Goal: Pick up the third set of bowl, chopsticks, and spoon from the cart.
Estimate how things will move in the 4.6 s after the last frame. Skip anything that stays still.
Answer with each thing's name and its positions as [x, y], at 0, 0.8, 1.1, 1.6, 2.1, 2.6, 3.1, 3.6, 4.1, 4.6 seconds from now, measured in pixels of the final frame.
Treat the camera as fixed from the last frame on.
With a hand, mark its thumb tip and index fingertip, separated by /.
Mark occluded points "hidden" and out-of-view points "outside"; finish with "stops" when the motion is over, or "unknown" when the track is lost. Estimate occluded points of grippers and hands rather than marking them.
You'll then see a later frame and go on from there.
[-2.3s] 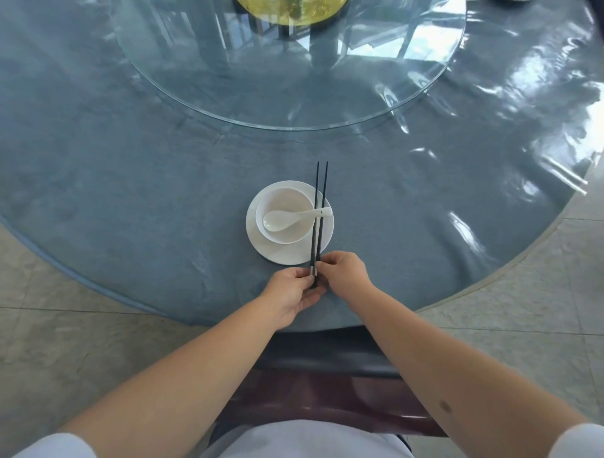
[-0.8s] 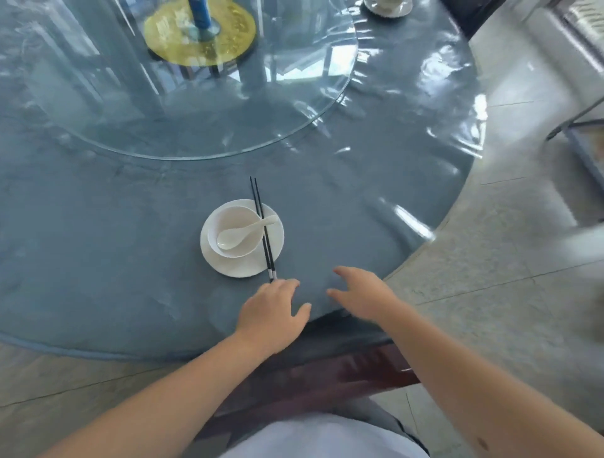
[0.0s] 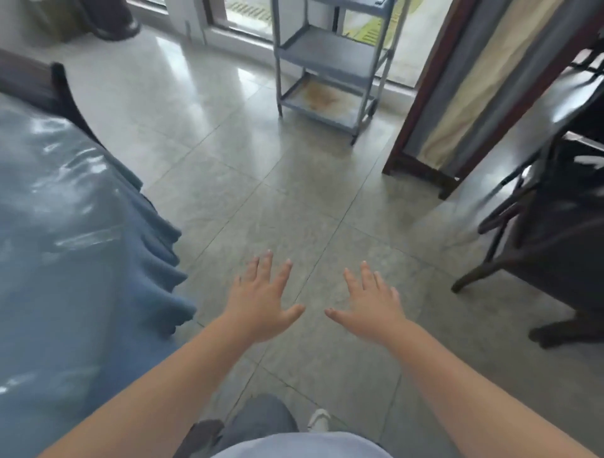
left hand: [303, 302]/[287, 256] [327, 98]/[319, 79] [333, 55]/[324, 43] outside outside outside outside outside outside outside
right hand: [324, 306]/[347, 266] [341, 114]/[359, 105] [344, 66]/[357, 59] [338, 14]/[349, 12] outside outside/[373, 0] outside outside outside outside

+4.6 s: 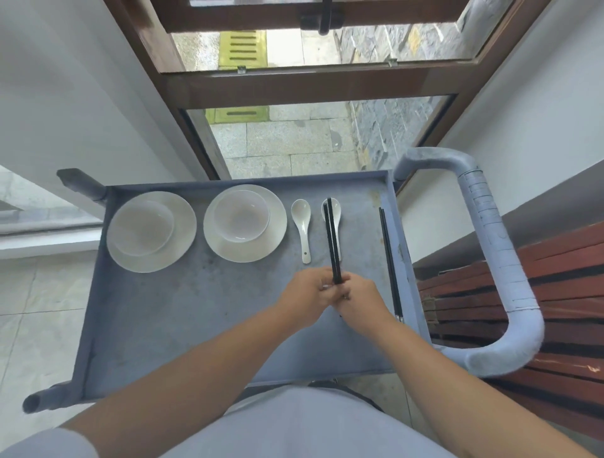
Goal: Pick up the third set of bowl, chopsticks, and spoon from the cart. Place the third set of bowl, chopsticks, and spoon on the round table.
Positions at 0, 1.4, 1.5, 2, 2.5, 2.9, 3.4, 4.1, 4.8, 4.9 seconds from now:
pair of black chopsticks: [335, 253] [315, 203] [307, 207] [305, 221] [246, 246] [33, 394] outside hidden hidden hidden
white bowl on a saucer: [244, 221] [245, 228] [248, 232] [247, 257] [191, 336] outside outside hidden hidden hidden
white ceramic spoon: [303, 227] [304, 214] [297, 217] [296, 234] [237, 273] [25, 441] outside hidden hidden hidden
left hand: [344, 287]/[351, 289] [218, 260]/[218, 250] [217, 263]/[220, 249] [208, 288]/[212, 267] [155, 389]/[156, 370] outside outside unknown
right hand: [330, 293]/[322, 292] [292, 222]/[300, 229] [283, 225]/[293, 233] [284, 251]/[288, 248] [238, 307]/[235, 297] outside outside unknown

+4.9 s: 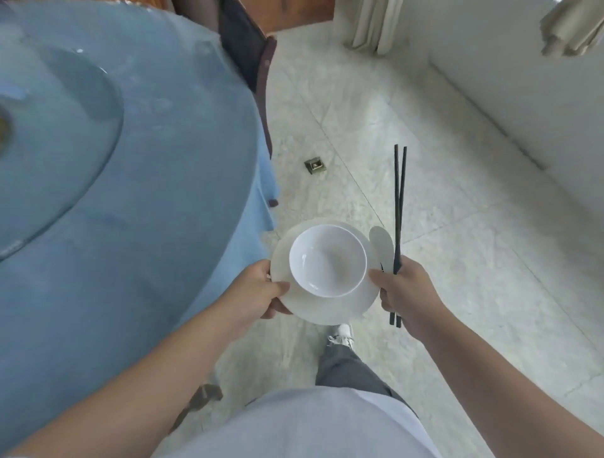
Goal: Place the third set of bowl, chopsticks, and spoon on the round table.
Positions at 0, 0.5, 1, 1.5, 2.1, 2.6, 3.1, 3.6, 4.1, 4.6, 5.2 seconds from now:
pair of black chopsticks: [398, 236] [353, 62] outside outside [171, 8] [147, 54] [146, 62] [141, 45] [158, 18] [133, 24] [140, 45]
white bowl on a saucer: [327, 269] [312, 111] [265, 27] [226, 10] [192, 35] [175, 71] [169, 77] [166, 66] stops
white ceramic spoon: [382, 249] [345, 89] [284, 6] outside [179, 18] [157, 63] [156, 70] [154, 54] [172, 32] [158, 50] [164, 68]
left hand: [285, 283]/[290, 273] [282, 136]/[284, 131] [248, 50]/[249, 42] [230, 28]/[224, 21] [206, 49]/[198, 52] [193, 80]/[191, 82] [185, 87]/[180, 89] [181, 81]/[185, 90] [169, 39]/[170, 34] [163, 59]/[162, 68] [181, 65]/[176, 75]
right hand: [376, 278]/[381, 276] [350, 112]/[352, 104] [295, 26]/[294, 17] outside/[229, 2] [194, 23]/[190, 23] [171, 62]/[169, 61] [165, 69]/[163, 65] [163, 53]/[159, 51] [176, 26]/[177, 27] [150, 37]/[152, 34] [154, 56]/[157, 54]

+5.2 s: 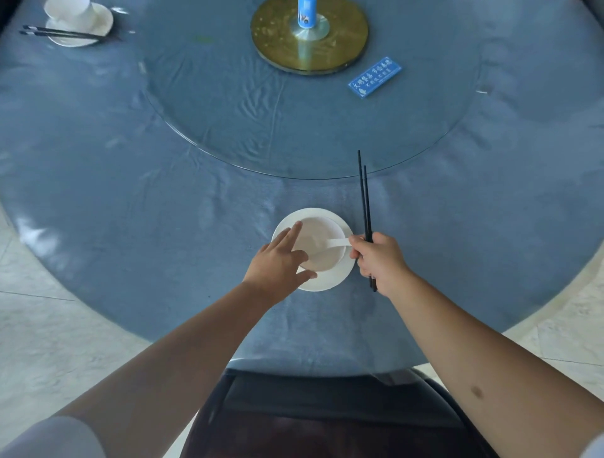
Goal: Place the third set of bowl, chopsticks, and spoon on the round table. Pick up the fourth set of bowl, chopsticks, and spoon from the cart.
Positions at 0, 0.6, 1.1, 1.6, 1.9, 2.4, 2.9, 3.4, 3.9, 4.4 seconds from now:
pair of black chopsticks: [367, 223] [386, 242] [369, 271] [353, 270] [348, 266] [341, 262] [337, 256] [340, 256] [337, 262] [337, 262]
left hand: [311, 273]/[305, 260] [323, 281]/[318, 265] [365, 322]/[370, 327] [346, 323]/[350, 326] [344, 323]/[350, 324] [332, 315]/[337, 315] [327, 308]/[333, 304] [333, 309]/[336, 304] [285, 327]/[264, 294] outside/[61, 447]
right hand: [350, 239]/[353, 245] [373, 257]/[365, 262] [360, 276]/[348, 283] [340, 282]/[337, 294] [341, 289]/[339, 299] [333, 284]/[339, 289] [334, 286]/[338, 291] [335, 284]/[341, 288] [353, 314]/[372, 286] [215, 433]/[204, 342]

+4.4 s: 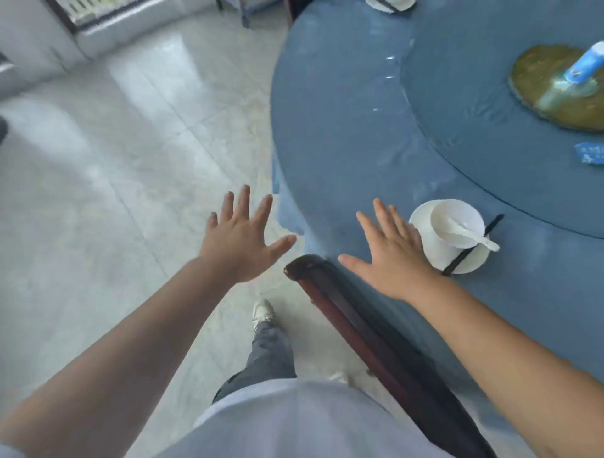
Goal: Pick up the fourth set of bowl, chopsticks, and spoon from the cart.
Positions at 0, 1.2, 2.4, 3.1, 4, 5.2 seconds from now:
left hand: [293, 235]/[267, 192] [75, 111]/[66, 91] outside outside outside outside
right hand: [342, 254]/[360, 210] [112, 126]/[139, 105] outside outside outside outside

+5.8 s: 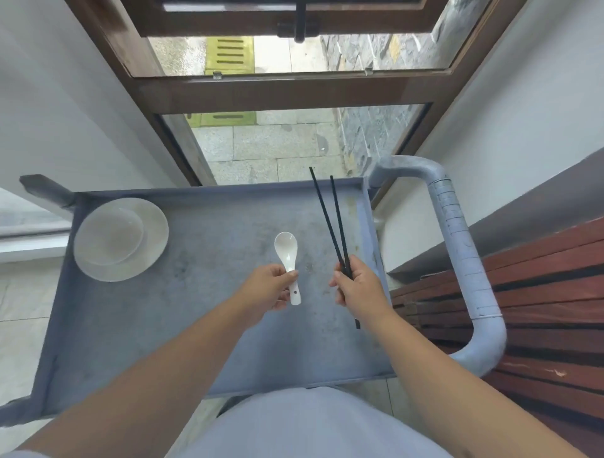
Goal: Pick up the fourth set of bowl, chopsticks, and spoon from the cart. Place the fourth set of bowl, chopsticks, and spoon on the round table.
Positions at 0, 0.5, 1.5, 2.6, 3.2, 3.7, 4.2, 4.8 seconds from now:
pair of black chopsticks: [342, 250] [291, 248] [176, 210] [208, 229] outside outside hidden hidden
white bowl on a saucer: [119, 239] [119, 239] [120, 238] [156, 269] outside outside hidden hidden
white ceramic spoon: [289, 263] [279, 265] [169, 217] [201, 243] outside outside hidden hidden
left hand: [295, 273]/[293, 283] [286, 275]/[293, 284] [84, 234]/[70, 228] [122, 256]/[114, 250] outside unknown
right hand: [338, 273]/[334, 275] [270, 265]/[275, 280] [158, 231]/[168, 236] [202, 263]/[200, 259] outside outside unknown

